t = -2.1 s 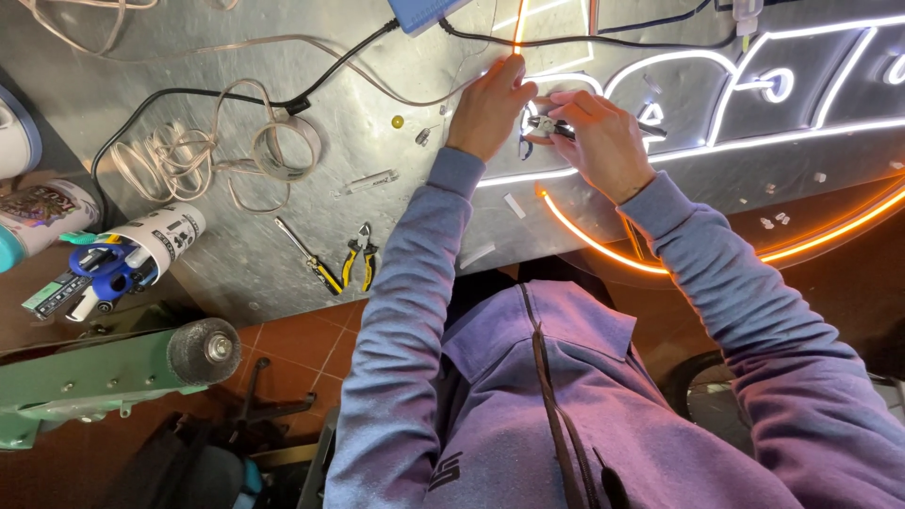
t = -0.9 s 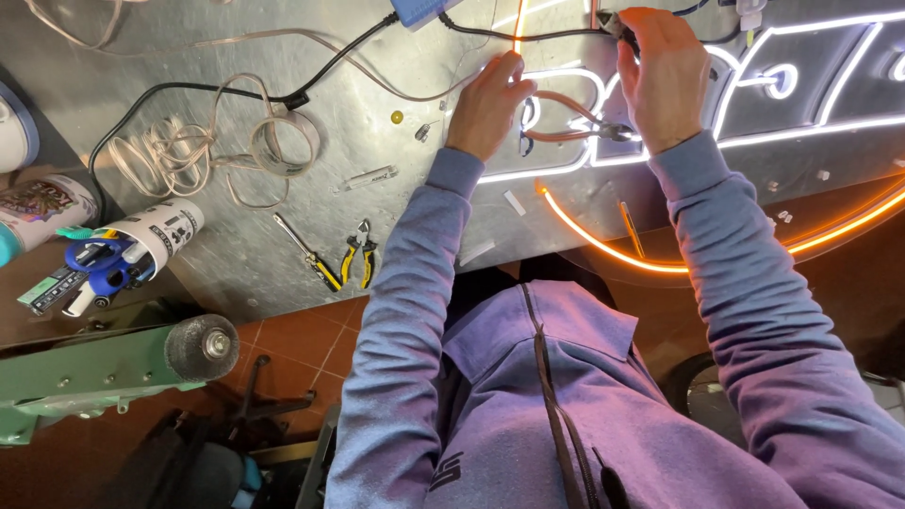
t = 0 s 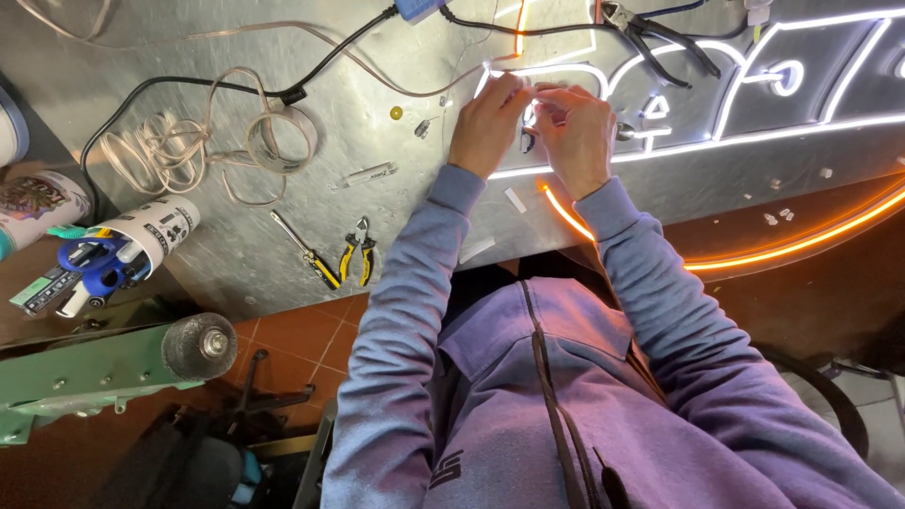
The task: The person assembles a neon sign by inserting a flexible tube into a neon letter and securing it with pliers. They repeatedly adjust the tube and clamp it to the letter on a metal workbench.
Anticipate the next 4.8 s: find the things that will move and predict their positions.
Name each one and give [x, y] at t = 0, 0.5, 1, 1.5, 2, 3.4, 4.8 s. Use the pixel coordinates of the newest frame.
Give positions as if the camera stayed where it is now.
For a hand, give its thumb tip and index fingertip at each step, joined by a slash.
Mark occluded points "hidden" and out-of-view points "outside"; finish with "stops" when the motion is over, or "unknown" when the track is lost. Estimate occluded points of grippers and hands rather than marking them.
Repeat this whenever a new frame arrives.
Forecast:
orange-handled cutting pliers: [617, 127] [589, 123] [563, 118] [580, 100] [584, 71] [377, 143] [377, 143]
clear plastic strip: [366, 174] [366, 174] [366, 174] [366, 174] [366, 174] [386, 169] [559, 102]
left hand: [520, 105]/[529, 92] [528, 132]/[532, 102] [529, 131]/[531, 105] [529, 130]/[533, 104] [523, 125]/[522, 98] [525, 125]/[532, 101] [527, 135]/[534, 105]
right hand: [539, 112]/[534, 94] [539, 116]/[536, 103] [580, 143]/[571, 94] [614, 91]/[589, 75] [615, 84]/[601, 61] [411, 160]/[404, 158] [581, 101]/[568, 91]

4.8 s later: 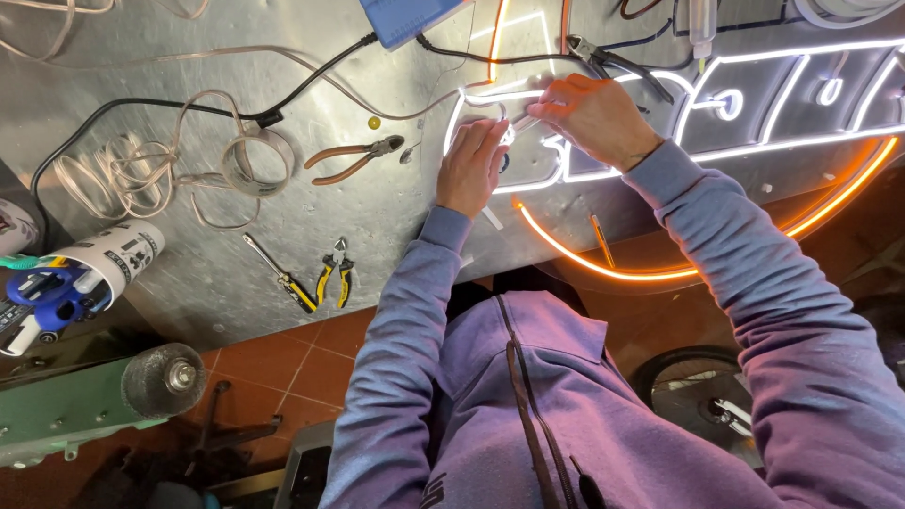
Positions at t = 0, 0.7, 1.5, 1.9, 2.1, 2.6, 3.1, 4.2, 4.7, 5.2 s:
clear plastic strip: [529, 120] [554, 135] [524, 161] [521, 161] [521, 161] [526, 166] [526, 166] hidden [525, 163] [525, 163]
left hand: [502, 150]/[507, 121] [499, 150]/[505, 123] [498, 154]/[508, 127] [498, 153]/[506, 128] [497, 153]/[505, 129] [496, 152]/[504, 128] [497, 152]/[503, 127] [495, 139]/[482, 112] [491, 140]/[483, 127] [494, 136]/[486, 122]
right hand: [550, 117]/[538, 109] [546, 151]/[558, 129] [524, 173]/[532, 171] [525, 177]/[528, 170] [530, 177]/[529, 171] [543, 176]/[534, 156] [543, 179]/[518, 149] [453, 146]/[442, 128] [308, 277]/[294, 274] [279, 290]/[280, 294]

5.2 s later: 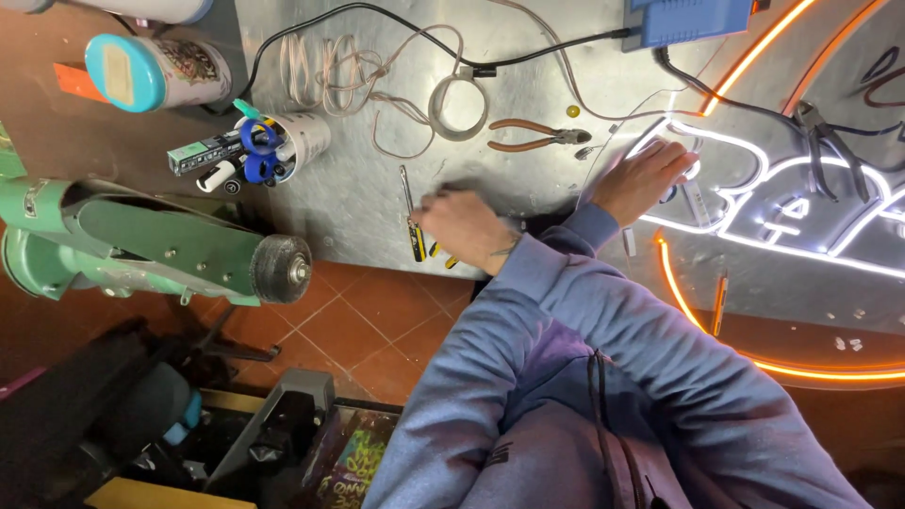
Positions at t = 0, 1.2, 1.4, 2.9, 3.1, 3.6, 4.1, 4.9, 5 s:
small dark metal blade: hidden [730, 182] [713, 182] [742, 184] [757, 174] [720, 179] stops
left hand: [687, 179]/[686, 163] [695, 198]/[703, 178] [694, 200]/[700, 179] [683, 198]/[701, 177] stops
right hand: [426, 217]/[424, 221] [725, 197]/[753, 159] [710, 196]/[733, 160] [737, 197]/[750, 188] [745, 192]/[773, 150] [725, 185]/[752, 176] [727, 180]/[741, 182] [733, 187]/[747, 179] [734, 188]/[746, 178]

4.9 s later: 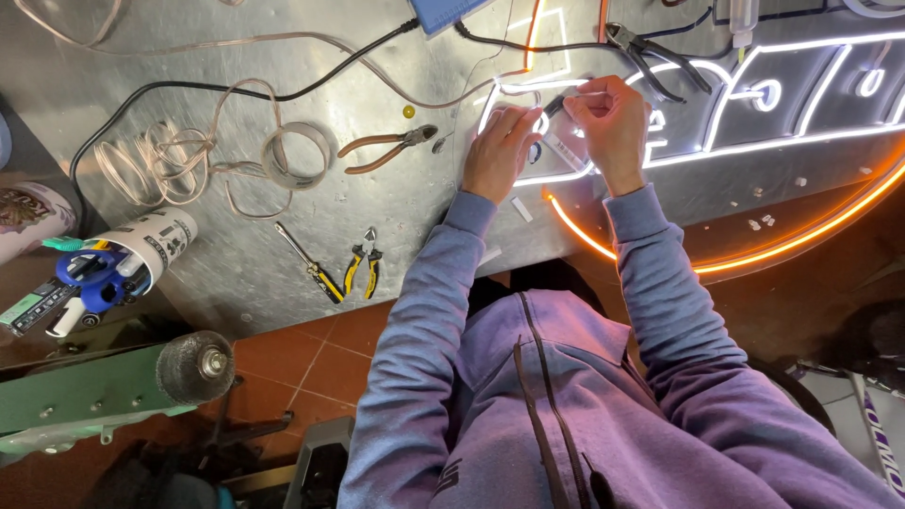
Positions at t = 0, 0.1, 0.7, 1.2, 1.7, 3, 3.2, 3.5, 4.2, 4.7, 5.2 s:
black-handled cutting pliers: [651, 55] [651, 55] [638, 57] [645, 36] [594, 50] [581, 54] [580, 51] [574, 47] [594, 15] stops
orange-handled cutting pliers: [389, 146] [389, 146] [389, 146] [389, 146] [389, 146] [389, 146] [389, 146] [389, 146] [389, 146] [368, 147] [535, 68]
left hand: [533, 135]/[538, 111] [533, 135]/[539, 110] [532, 137]/[538, 111] [534, 137]/[538, 111] [532, 135]/[537, 111] [532, 137]/[536, 110] [532, 136]/[535, 111] [532, 134]/[534, 108] [515, 144]/[515, 131] [540, 131]/[538, 111] [532, 131]/[532, 106]
right hand: [570, 105]/[578, 92] [572, 106]/[577, 91] [623, 82]/[644, 60] [631, 66]/[646, 29] [596, 29]/[600, 13] [596, 30]/[607, 19] [603, 29]/[616, 14] [589, 22]/[613, 3] [427, 88]/[438, 77] [377, 145]/[372, 140] [528, 55]/[532, 43]

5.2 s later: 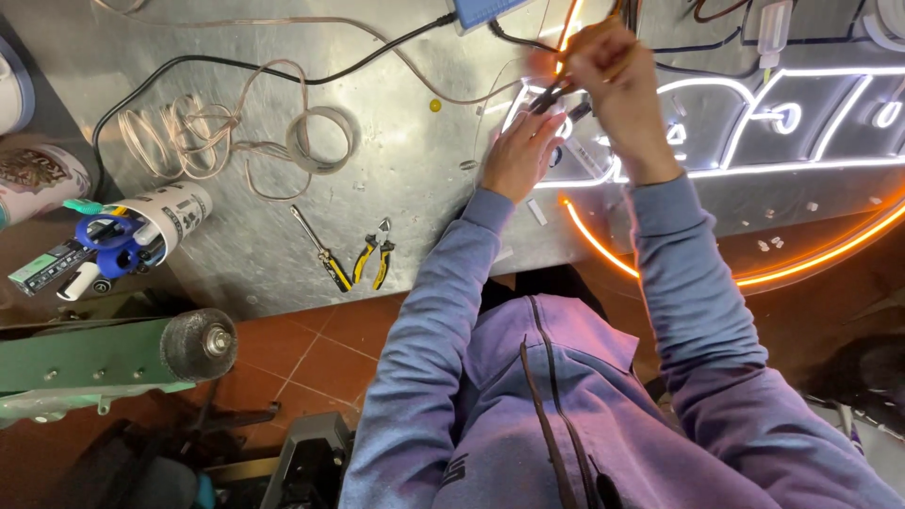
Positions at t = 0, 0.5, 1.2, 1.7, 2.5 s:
orange-handled cutting pliers: [568, 79] outside [394, 166] [420, 166] [420, 166]
left hand: [555, 142]/[558, 118] [558, 139]/[558, 116] [575, 139]/[573, 117] [553, 135]/[565, 109] [582, 144]/[583, 123]
right hand: [564, 66]/[569, 55] [631, 23]/outside [405, 158]/[397, 153] [540, 199]/[542, 191] [596, 226]/[594, 214]

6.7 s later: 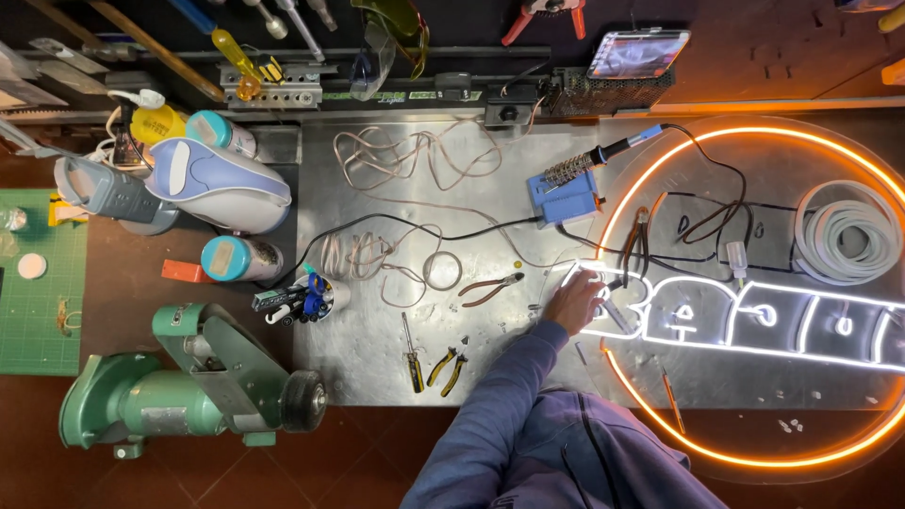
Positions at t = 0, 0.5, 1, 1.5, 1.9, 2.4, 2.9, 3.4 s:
left hand: [603, 297]/[602, 285] [593, 292]/[591, 281] [580, 295]/[575, 288] [581, 287]/[574, 281] [584, 292]/[576, 284] [585, 293]/[581, 285] [595, 297]/[592, 287] [603, 301]/[602, 287]

